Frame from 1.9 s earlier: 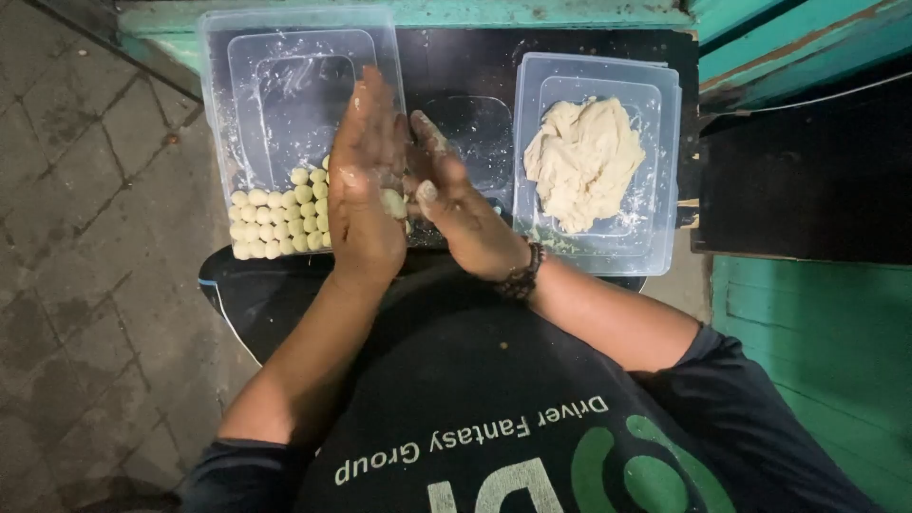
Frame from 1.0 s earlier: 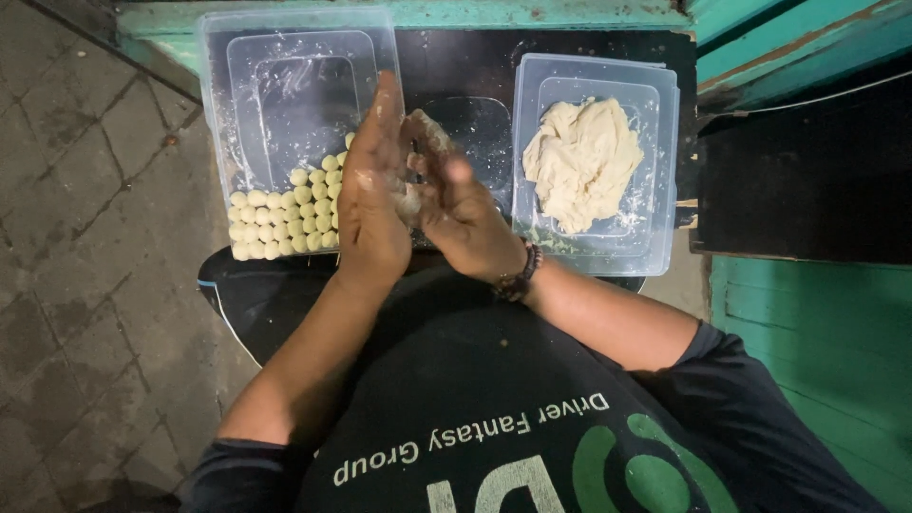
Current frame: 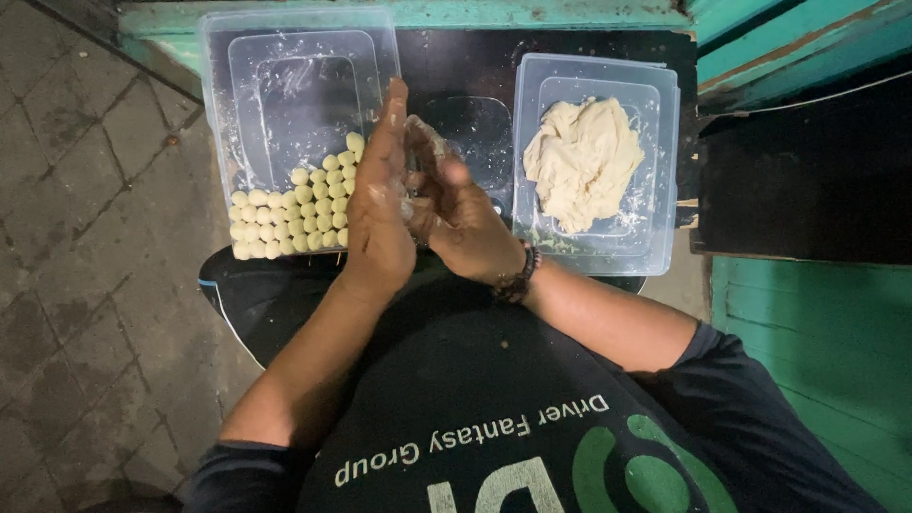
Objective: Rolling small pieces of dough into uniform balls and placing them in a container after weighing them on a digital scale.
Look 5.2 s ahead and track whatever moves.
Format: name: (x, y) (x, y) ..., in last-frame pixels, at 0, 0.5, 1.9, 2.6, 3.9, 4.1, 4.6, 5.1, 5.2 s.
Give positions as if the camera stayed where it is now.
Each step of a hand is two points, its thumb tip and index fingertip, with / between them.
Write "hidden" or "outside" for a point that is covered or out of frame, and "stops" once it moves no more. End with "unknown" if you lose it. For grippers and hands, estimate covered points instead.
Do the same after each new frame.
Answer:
left hand: (376, 188)/(394, 105) (380, 196)/(397, 109) (348, 192)/(386, 89) (343, 186)/(378, 94) (496, 215)/(478, 112) (504, 197)/(472, 120) (498, 228)/(463, 114) (509, 264)/(486, 142) (496, 255)/(468, 134)
right hand: (402, 216)/(409, 132) (403, 211)/(414, 131) (412, 183)/(388, 140) (417, 187)/(394, 151) (513, 138)/(470, 102) (514, 193)/(467, 174) (512, 137)/(471, 173) (469, 150)/(441, 159) (466, 159)/(441, 164)

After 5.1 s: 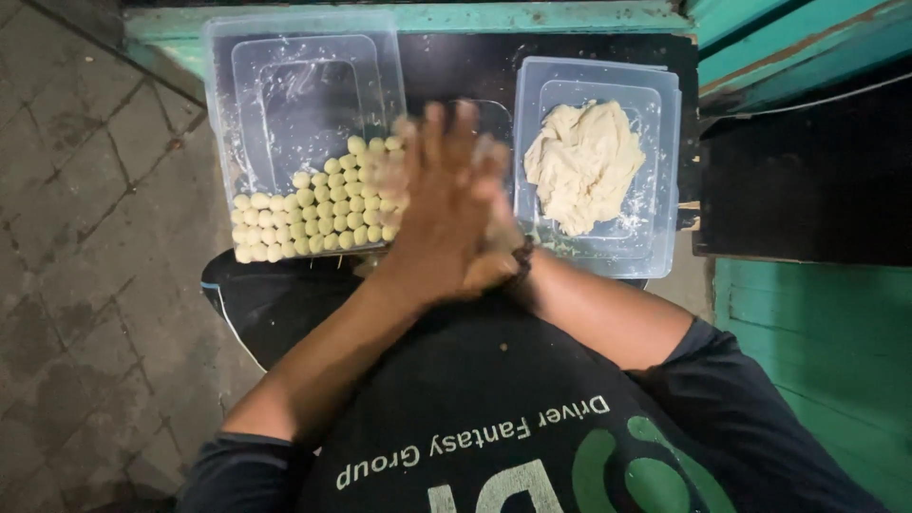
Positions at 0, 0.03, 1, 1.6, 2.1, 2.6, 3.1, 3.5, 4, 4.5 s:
left hand: (513, 265)/(491, 143) (500, 256)/(472, 135) (519, 248)/(499, 133) (495, 228)/(464, 124) (515, 243)/(499, 135) (495, 221)/(469, 118) (496, 218)/(466, 118) (493, 221)/(465, 124) (508, 241)/(483, 131) (489, 221)/(457, 120)
right hand: (472, 151)/(445, 161) (469, 160)/(444, 165) (516, 135)/(441, 118) (513, 144)/(431, 128) (507, 133)/(417, 120) (498, 136)/(400, 133) (500, 143)/(448, 139) (521, 144)/(429, 122) (505, 136)/(414, 121) (501, 143)/(411, 137)

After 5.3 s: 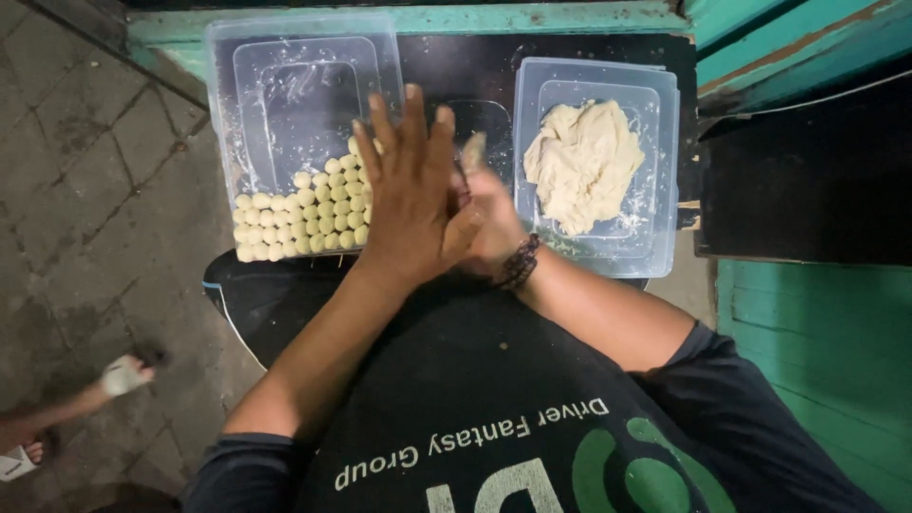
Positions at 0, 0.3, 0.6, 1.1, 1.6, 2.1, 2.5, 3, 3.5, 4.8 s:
left hand: (482, 210)/(446, 118) (474, 212)/(439, 115) (478, 210)/(441, 119) (484, 216)/(443, 122) (494, 211)/(451, 123) (478, 206)/(433, 115) (492, 211)/(455, 126) (485, 229)/(457, 124) (432, 183)/(370, 96) (253, 177)/(275, 174)
right hand: (485, 139)/(397, 148) (477, 143)/(392, 157) (474, 146)/(390, 166) (461, 153)/(406, 166) (485, 140)/(397, 150) (483, 146)/(408, 169) (497, 134)/(405, 146) (499, 130)/(430, 131) (420, 243)/(425, 227) (590, 159)/(583, 152)

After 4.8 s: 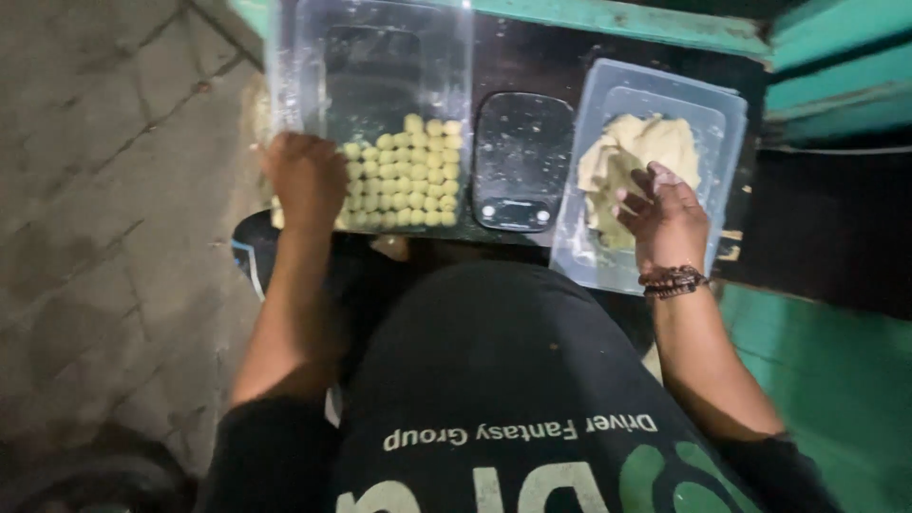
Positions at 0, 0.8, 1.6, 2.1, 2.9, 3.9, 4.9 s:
left hand: (307, 143)/(328, 143) (338, 194)/(330, 179) (330, 248)/(320, 235) stops
right hand: (658, 178)/(650, 169) (626, 173)/(637, 168) (637, 186)/(639, 178) (644, 185)/(651, 181) (686, 147)/(699, 138) (636, 181)/(643, 181) (636, 234)/(628, 215)

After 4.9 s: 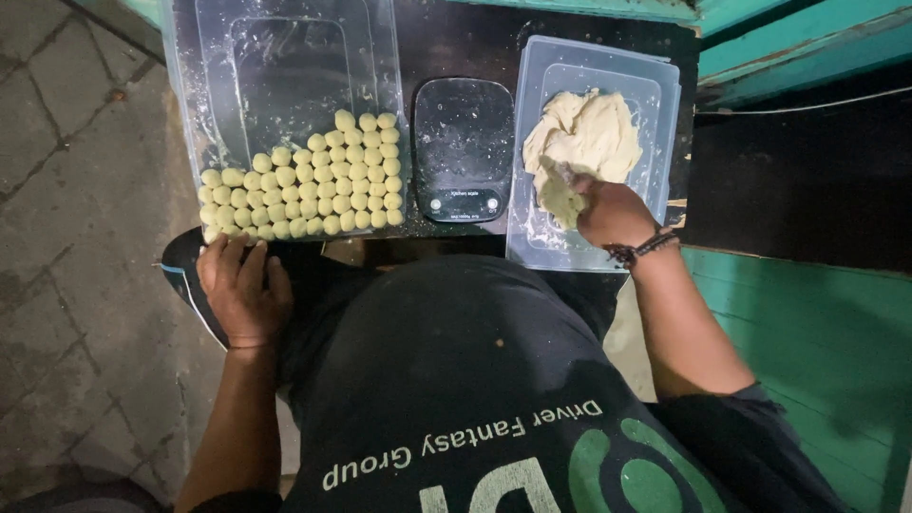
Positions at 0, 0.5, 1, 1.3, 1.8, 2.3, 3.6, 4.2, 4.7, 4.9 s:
small piece of dough: hidden hidden (462, 141) (454, 141) (451, 149) (459, 142) (454, 137) (422, 153) (373, 177) hidden
left hand: (270, 257)/(265, 245) (269, 257)/(263, 243) (268, 257)/(262, 245) (269, 258)/(263, 246) (270, 258)/(263, 246) (269, 258)/(262, 244) (268, 257)/(264, 247) (335, 223)/(328, 208) (328, 128)/(367, 96) (343, 119)/(353, 94)
right hand: (587, 214)/(578, 195) (572, 192)/(566, 148) (472, 148)/(469, 136) (460, 145)/(459, 139) (451, 148)/(456, 141) (470, 145)/(464, 137) (456, 156)/(455, 140) (457, 168)/(459, 157) (407, 224)/(367, 177) (432, 206)/(393, 149)

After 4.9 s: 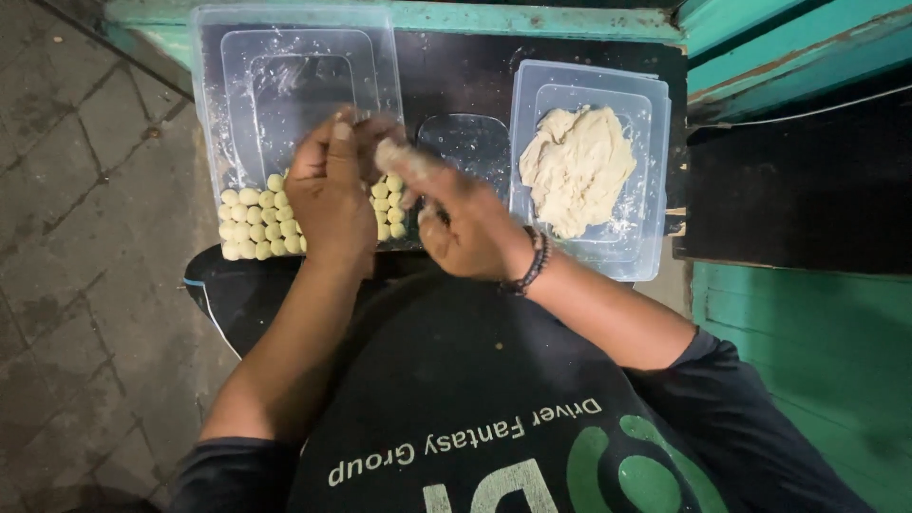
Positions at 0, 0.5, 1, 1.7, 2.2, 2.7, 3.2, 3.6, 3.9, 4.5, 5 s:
left hand: (341, 131)/(351, 110) (466, 232)/(445, 116) (503, 278)/(518, 148) (518, 264)/(504, 145) (488, 243)/(463, 120) (499, 254)/(480, 132) (496, 237)/(469, 124) (481, 217)/(450, 112) (488, 224)/(464, 119) (499, 238)/(481, 129) (480, 211)/(451, 111)
right hand: (423, 207)/(385, 156) (458, 183)/(473, 123) (524, 140)/(457, 122) (521, 128)/(446, 111) (513, 140)/(414, 135) (518, 138)/(425, 112) (500, 147)/(418, 170) (496, 152)/(408, 136) (507, 142)/(421, 161) (516, 136)/(439, 170) (503, 140)/(410, 145)

